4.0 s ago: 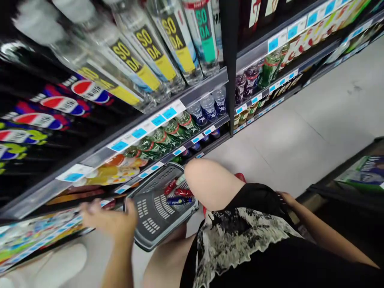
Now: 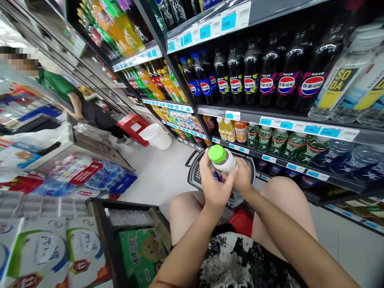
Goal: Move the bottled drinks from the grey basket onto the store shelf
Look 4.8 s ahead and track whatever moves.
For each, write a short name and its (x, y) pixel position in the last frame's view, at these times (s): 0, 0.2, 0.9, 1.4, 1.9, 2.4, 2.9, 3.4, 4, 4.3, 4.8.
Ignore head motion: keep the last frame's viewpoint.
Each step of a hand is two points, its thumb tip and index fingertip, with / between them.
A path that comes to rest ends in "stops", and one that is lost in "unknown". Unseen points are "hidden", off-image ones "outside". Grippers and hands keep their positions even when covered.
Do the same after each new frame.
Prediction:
white bottle with green cap: (224, 160) (221, 161) (221, 166) (221, 161) (224, 162) (224, 161) (227, 153) outside outside outside outside
left hand: (235, 168)/(210, 151) (233, 163)/(212, 155) (217, 166)/(208, 142) (234, 162)/(221, 151) (235, 164)/(222, 151) (235, 163)/(223, 154) (235, 157)/(217, 143) outside outside outside outside
right hand: (227, 169)/(229, 162) (229, 165)/(230, 161) (237, 166)/(219, 180) (226, 177)/(230, 162) (228, 178)/(232, 164) (226, 178)/(230, 165) (236, 164)/(231, 171) (253, 144)/(231, 149) (251, 142)/(232, 148) (255, 142)/(238, 148) (257, 141)/(242, 145)

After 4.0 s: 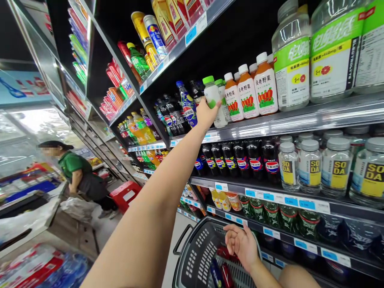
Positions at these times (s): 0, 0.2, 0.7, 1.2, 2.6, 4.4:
red drink bottle: (226, 276) (226, 276) (226, 276) (226, 276) (226, 276) (240, 286)
left hand: (220, 103)/(211, 100) (222, 106)/(217, 106) (224, 114)/(217, 109) (225, 114)/(219, 110) (205, 119)/(207, 119) (250, 283)/(248, 285)
right hand: (242, 222)/(225, 231) (246, 221)/(231, 229) (250, 217)/(236, 222) (248, 216)/(235, 220) (227, 242)/(223, 252) (223, 283)/(227, 280)

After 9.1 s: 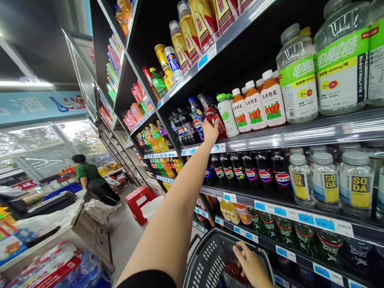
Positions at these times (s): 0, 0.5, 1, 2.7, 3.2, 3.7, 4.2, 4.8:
blue Pepsi bottle with lemon label: outside outside outside outside outside outside (234, 285) (226, 279)
left hand: (218, 119)/(210, 118) (220, 126)/(217, 128) (222, 132)/(226, 129) (206, 277)/(194, 272) unknown

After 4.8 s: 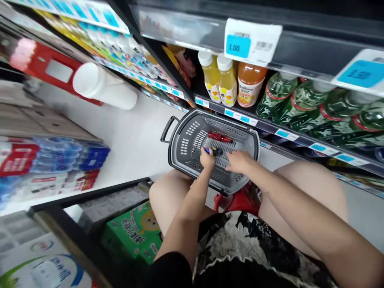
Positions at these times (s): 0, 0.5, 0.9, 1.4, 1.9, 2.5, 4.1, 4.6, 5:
blue Pepsi bottle with lemon label: (207, 150) (226, 175) (237, 197) (235, 181) (242, 174) (245, 173) (189, 122) hidden hidden
left hand: (210, 149)/(208, 150) (225, 249)/(218, 235) unknown
right hand: (226, 168)/(229, 157) (247, 181)/(238, 161) (258, 231)/(262, 198) (258, 243)/(293, 188) (263, 226)/(295, 172) (265, 227)/(299, 174) (306, 178)/(284, 144) (263, 167)/(253, 140) (260, 158)/(248, 140)

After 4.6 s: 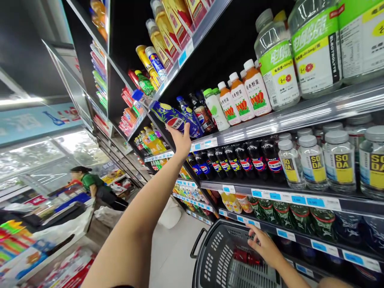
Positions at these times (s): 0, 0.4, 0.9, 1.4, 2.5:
blue Pepsi bottle with lemon label: (170, 117) (171, 122) (180, 122) stops
left hand: (187, 124)/(166, 122) (182, 127)/(163, 126) (187, 130)/(180, 126) (187, 131)/(183, 128) (183, 132)/(180, 129)
right hand: (247, 241)/(245, 227) (247, 237)/(246, 229) (241, 234)/(240, 230) (237, 238)/(238, 235) (244, 248)/(244, 246)

